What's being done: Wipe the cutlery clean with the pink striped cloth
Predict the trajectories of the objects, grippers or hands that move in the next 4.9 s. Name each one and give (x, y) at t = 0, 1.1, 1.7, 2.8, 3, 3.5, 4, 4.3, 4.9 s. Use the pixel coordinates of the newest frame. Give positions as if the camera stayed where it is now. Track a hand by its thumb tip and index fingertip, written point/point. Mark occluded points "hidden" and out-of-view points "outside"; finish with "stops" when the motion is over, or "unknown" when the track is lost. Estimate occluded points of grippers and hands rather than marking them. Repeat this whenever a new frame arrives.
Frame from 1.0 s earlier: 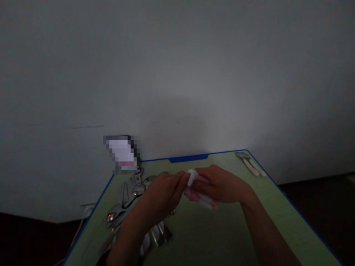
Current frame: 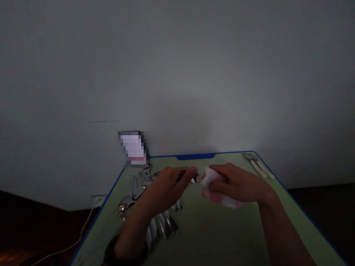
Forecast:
pink striped cloth: (215, 187) (222, 185) (220, 185) (222, 197) (220, 197) (231, 191) (238, 191) (227, 194) (218, 188)
white-handled fork: (198, 178) (199, 176) (202, 178) (204, 184) (202, 181) (197, 176) (211, 177) (207, 179) (201, 172)
left hand: (197, 172)/(195, 187) (185, 169)/(183, 181) (192, 173)/(187, 186) (208, 191)/(197, 198) (205, 184)/(194, 196) (184, 170)/(182, 185) (188, 179)/(191, 164) (202, 179)/(202, 172) (204, 179)/(203, 167)
right hand: (211, 188)/(212, 187) (215, 193)/(212, 184) (211, 194)/(215, 188) (207, 195)/(216, 198) (205, 192)/(212, 197) (219, 197)/(218, 190) (229, 189)/(226, 189) (215, 193)/(214, 190) (201, 188)/(203, 182)

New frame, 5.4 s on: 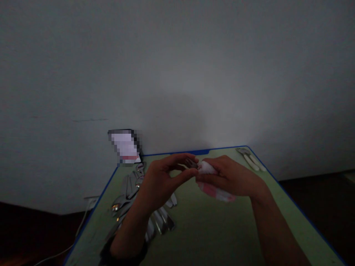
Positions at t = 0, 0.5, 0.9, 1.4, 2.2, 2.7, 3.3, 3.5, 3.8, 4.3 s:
pink striped cloth: (212, 182) (214, 177) (211, 185) (215, 186) (213, 183) (211, 184) (210, 146) (206, 147) (201, 148) (199, 149)
white-handled fork: (196, 166) (196, 163) (192, 175) (182, 167) (188, 172) (185, 161) (179, 164) (193, 169) (187, 158) (185, 165)
left hand: (196, 171)/(196, 161) (182, 160)/(183, 152) (183, 167)/(182, 181) (168, 156)/(168, 163) (180, 157)/(180, 167) (183, 156)/(180, 173) (186, 162)/(190, 163) (198, 172)/(205, 178) (190, 161)/(192, 174) (192, 168)/(194, 177)
right hand: (198, 180)/(202, 181) (201, 178)/(206, 174) (195, 188)/(203, 182) (203, 182)/(205, 183) (204, 172)/(197, 172) (202, 169)/(208, 182) (226, 132)/(206, 134) (221, 136)/(205, 138) (217, 138)/(198, 135) (194, 151)/(194, 152)

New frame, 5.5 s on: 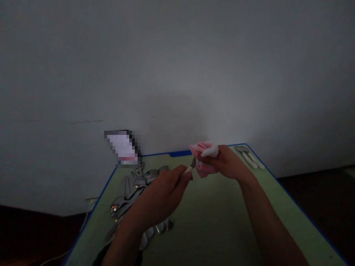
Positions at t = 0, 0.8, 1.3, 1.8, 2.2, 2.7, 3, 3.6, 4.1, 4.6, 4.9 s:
pink striped cloth: (205, 157) (205, 181) (224, 174) (233, 178) (229, 176) (227, 175) (227, 174) (227, 175) (227, 176) (200, 177) (199, 179)
white-handled fork: (190, 169) (185, 169) (224, 178) (236, 168) (243, 162) (240, 161) (241, 160) (242, 157) (245, 157) (244, 162) (244, 162)
left hand: (192, 174)/(189, 186) (186, 175)/(183, 182) (231, 189)/(232, 193) (235, 183)/(239, 174) (232, 182)/(234, 174) (230, 182)/(233, 174) (230, 181)/(233, 174) (231, 182)/(233, 175) (230, 183)/(229, 169) (180, 208)/(179, 191) (150, 204)/(146, 191)
right hand: (200, 159)/(197, 158) (201, 179)/(201, 179) (231, 178)/(220, 180) unknown

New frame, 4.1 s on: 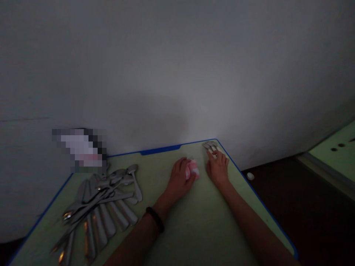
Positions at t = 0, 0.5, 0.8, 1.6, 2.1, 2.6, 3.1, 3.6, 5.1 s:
pink striped cloth: (191, 169) (166, 173) (165, 176) (160, 185) (159, 185) (159, 185) (179, 177) (183, 171) (179, 180)
long metal spoon: (104, 188) (104, 188) (104, 188) (104, 193) (104, 192) (103, 188) (153, 187) (160, 187) (165, 199)
left hand: (194, 175)/(193, 163) (140, 204)/(140, 188) (110, 206)/(107, 193) (103, 205)/(108, 201) (105, 204)/(102, 206) (95, 200)/(96, 202) (141, 213)/(149, 194) (154, 206)/(157, 190) (159, 212)/(165, 201)
right hand: (210, 162)/(207, 151) (165, 189)/(165, 176) (165, 188)/(165, 177) (160, 198)/(159, 187) (162, 199)/(159, 186) (162, 199)/(159, 186) (181, 177)/(184, 175) (185, 175)/(185, 170) (181, 180)/(180, 170)

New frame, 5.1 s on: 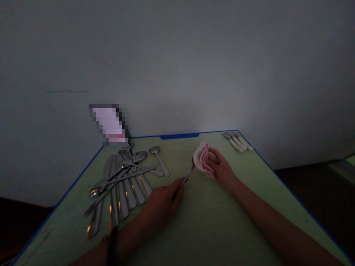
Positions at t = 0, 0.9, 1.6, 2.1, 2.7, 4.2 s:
pink striped cloth: (204, 159) (197, 168) (204, 159) (203, 166) (208, 157) (190, 149)
long metal spoon: (185, 180) (184, 186) (185, 176) (188, 185) (193, 178) (183, 172)
left hand: (182, 188)/(186, 180) (184, 192)/(188, 184) (182, 187)/(186, 178) (185, 196)/(189, 184) (187, 192)/(191, 196) (182, 184)/(188, 182)
right hand: (206, 159)/(204, 150) (201, 168)/(206, 158) (207, 161)/(201, 156) (201, 166)/(200, 166) (211, 153)/(202, 161) (193, 150)/(191, 149)

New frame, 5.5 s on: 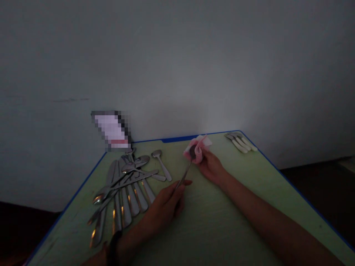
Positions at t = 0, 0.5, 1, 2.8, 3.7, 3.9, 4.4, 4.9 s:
pink striped cloth: (197, 149) (197, 153) (196, 152) (192, 162) (198, 153) stops
long metal spoon: (185, 174) (187, 177) (186, 177) (183, 182) (188, 178) (189, 177) (189, 179) (189, 180)
left hand: (184, 186)/(190, 183) (187, 192)/(193, 191) (185, 188)/(191, 191) (186, 193)/(191, 192) (187, 192)/(192, 194) (187, 192)/(193, 194) (188, 192)/(190, 208) (189, 203)/(186, 216)
right hand: (200, 148)/(198, 145) (195, 155)/(194, 155) (197, 153)/(191, 153) (191, 157)/(184, 160) (196, 155)/(192, 154) (199, 150)/(191, 155) (198, 151)/(192, 151) (200, 149)/(194, 149)

